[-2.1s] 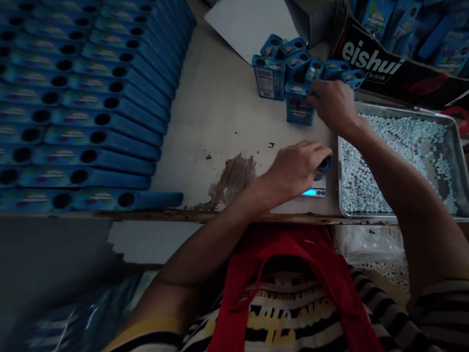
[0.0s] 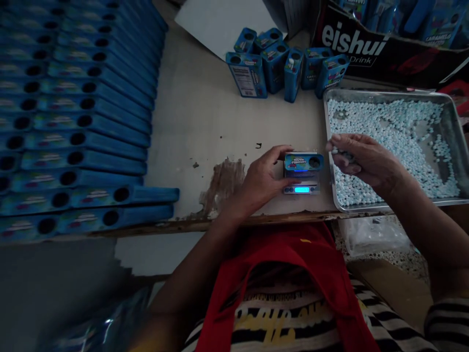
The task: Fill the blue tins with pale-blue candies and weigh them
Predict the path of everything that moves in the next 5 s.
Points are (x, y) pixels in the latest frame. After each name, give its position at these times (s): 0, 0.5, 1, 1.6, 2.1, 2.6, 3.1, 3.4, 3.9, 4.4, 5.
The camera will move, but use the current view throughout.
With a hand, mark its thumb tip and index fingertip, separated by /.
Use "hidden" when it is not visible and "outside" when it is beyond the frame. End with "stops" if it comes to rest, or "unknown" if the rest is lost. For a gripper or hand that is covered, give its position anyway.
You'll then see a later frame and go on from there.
blue candy tin: (303, 165) (302, 166) (239, 170) (140, 178) (123, 175) stops
blue candy tin: (292, 75) (292, 75) (291, 75) (301, 138) (306, 162) (306, 162) (306, 162) (306, 162) (306, 163) (306, 161) (309, 159)
left hand: (296, 177)/(292, 149) (305, 178)/(304, 149) unknown
right hand: (323, 134)/(328, 151) (324, 106)/(330, 133) (307, 66)/(298, 67) (318, 132)/(316, 133) (358, 142)/(365, 151) (344, 156)/(346, 153) (339, 147)/(342, 149) (332, 146)/(338, 151) (326, 123)/(333, 135) (329, 113)/(332, 132) (344, 121)/(346, 127)

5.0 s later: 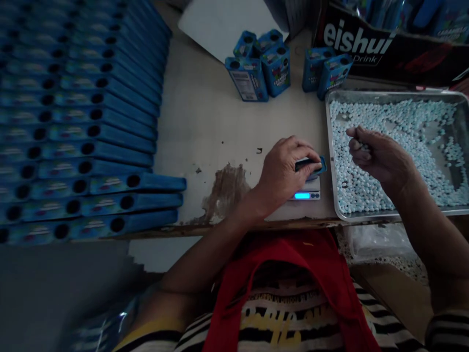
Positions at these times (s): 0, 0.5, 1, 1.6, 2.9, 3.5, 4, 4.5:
blue candy tin: (311, 167) (300, 160) (123, 154) (144, 167) stops
blue candy tin: (277, 71) (277, 71) (292, 95) (309, 170) (309, 170) (316, 167) (139, 133) hidden
left hand: (316, 165)/(318, 164) (289, 165)/(302, 153) (132, 149)/(144, 140) (182, 181)/(174, 149) (287, 182)/(289, 155) (306, 173)/(314, 158) (142, 115)/(139, 110) (222, 143)/(189, 90)
right hand: (348, 129)/(351, 134) (296, 74)/(287, 62) (305, 87)/(308, 94) (346, 155)/(348, 160) (313, 159)/(318, 162) (324, 114)/(331, 116) (241, 72)/(245, 76) unknown

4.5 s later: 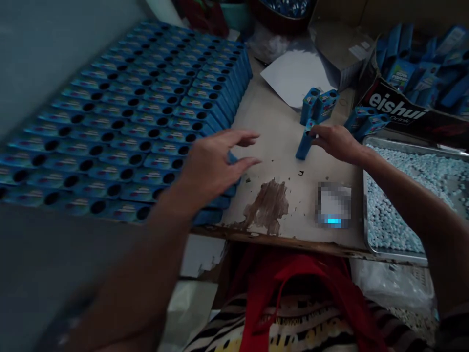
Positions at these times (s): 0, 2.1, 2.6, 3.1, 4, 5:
blue candy tin: hidden (342, 197) (399, 179) (398, 173) (346, 198) (346, 198)
left hand: (286, 166)/(278, 127) (324, 203)/(314, 177) (380, 171)/(400, 171) (381, 169)/(390, 165) (323, 200)/(310, 174) (329, 197)/(322, 171)

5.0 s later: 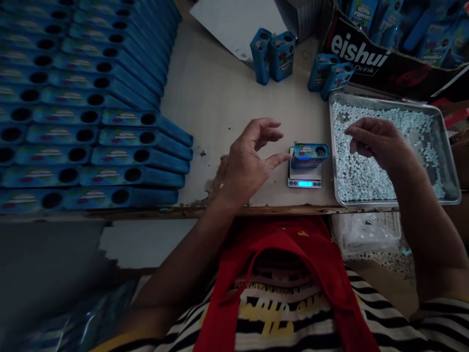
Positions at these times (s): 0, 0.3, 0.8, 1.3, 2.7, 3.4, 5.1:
blue candy tin: (310, 154) (310, 154) (316, 153) (167, 86) (150, 109) stops
blue candy tin: (282, 56) (282, 56) (282, 56) hidden (308, 153) stops
left hand: (291, 156)/(279, 126) (293, 162)/(284, 131) (313, 164)/(316, 146) (177, 91)/(193, 79) (226, 150)/(231, 128) (269, 153)/(264, 131) (285, 162)/(279, 136)
right hand: (342, 129)/(348, 136) (348, 127)/(355, 135) (326, 135)/(328, 144) unknown

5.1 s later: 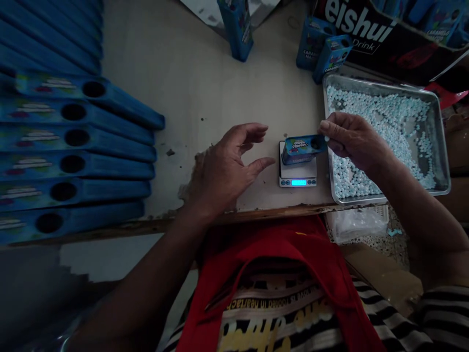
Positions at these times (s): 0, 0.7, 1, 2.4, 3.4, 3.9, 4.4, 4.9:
blue candy tin: (303, 150) (294, 121) (119, 25) (85, 69) stops
blue candy tin: (237, 27) (237, 27) (235, 15) (304, 156) (304, 156) (304, 156) (302, 157) (358, 117)
left hand: (276, 160)/(266, 129) (284, 123)/(294, 106) (142, 31)/outside (193, 104)/(170, 62) (260, 172)/(266, 143) (264, 173)/(263, 137) (299, 169)/(293, 148) (349, 107)/(359, 112)
right hand: (312, 119)/(330, 131) (324, 50)/(329, 75) (265, 18)/(255, 6) (353, 137)/(360, 146) unknown

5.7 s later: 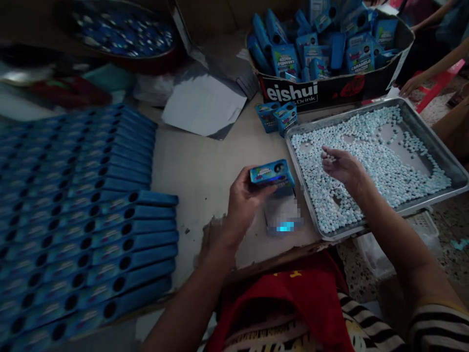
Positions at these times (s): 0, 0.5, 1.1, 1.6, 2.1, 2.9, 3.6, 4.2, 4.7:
blue candy tin: (270, 176) (272, 201) (272, 201) (272, 201) (272, 201) (288, 188) (296, 174) (274, 202) (271, 205)
left hand: (278, 184)/(264, 172) (243, 218)/(230, 196) (217, 235)/(203, 214) (228, 230)/(214, 212) (262, 216)/(246, 189) (285, 185)/(293, 177) (294, 175)/(305, 171) (280, 207)/(267, 191) (217, 215)/(203, 206)
right hand: (323, 151)/(326, 146) (326, 154)/(329, 151) (381, 127)/(378, 120) (332, 159)/(330, 164) (316, 175)/(322, 174) (312, 157)/(310, 169) (321, 158)/(314, 167) (316, 174)/(314, 171) (350, 171)/(347, 168)

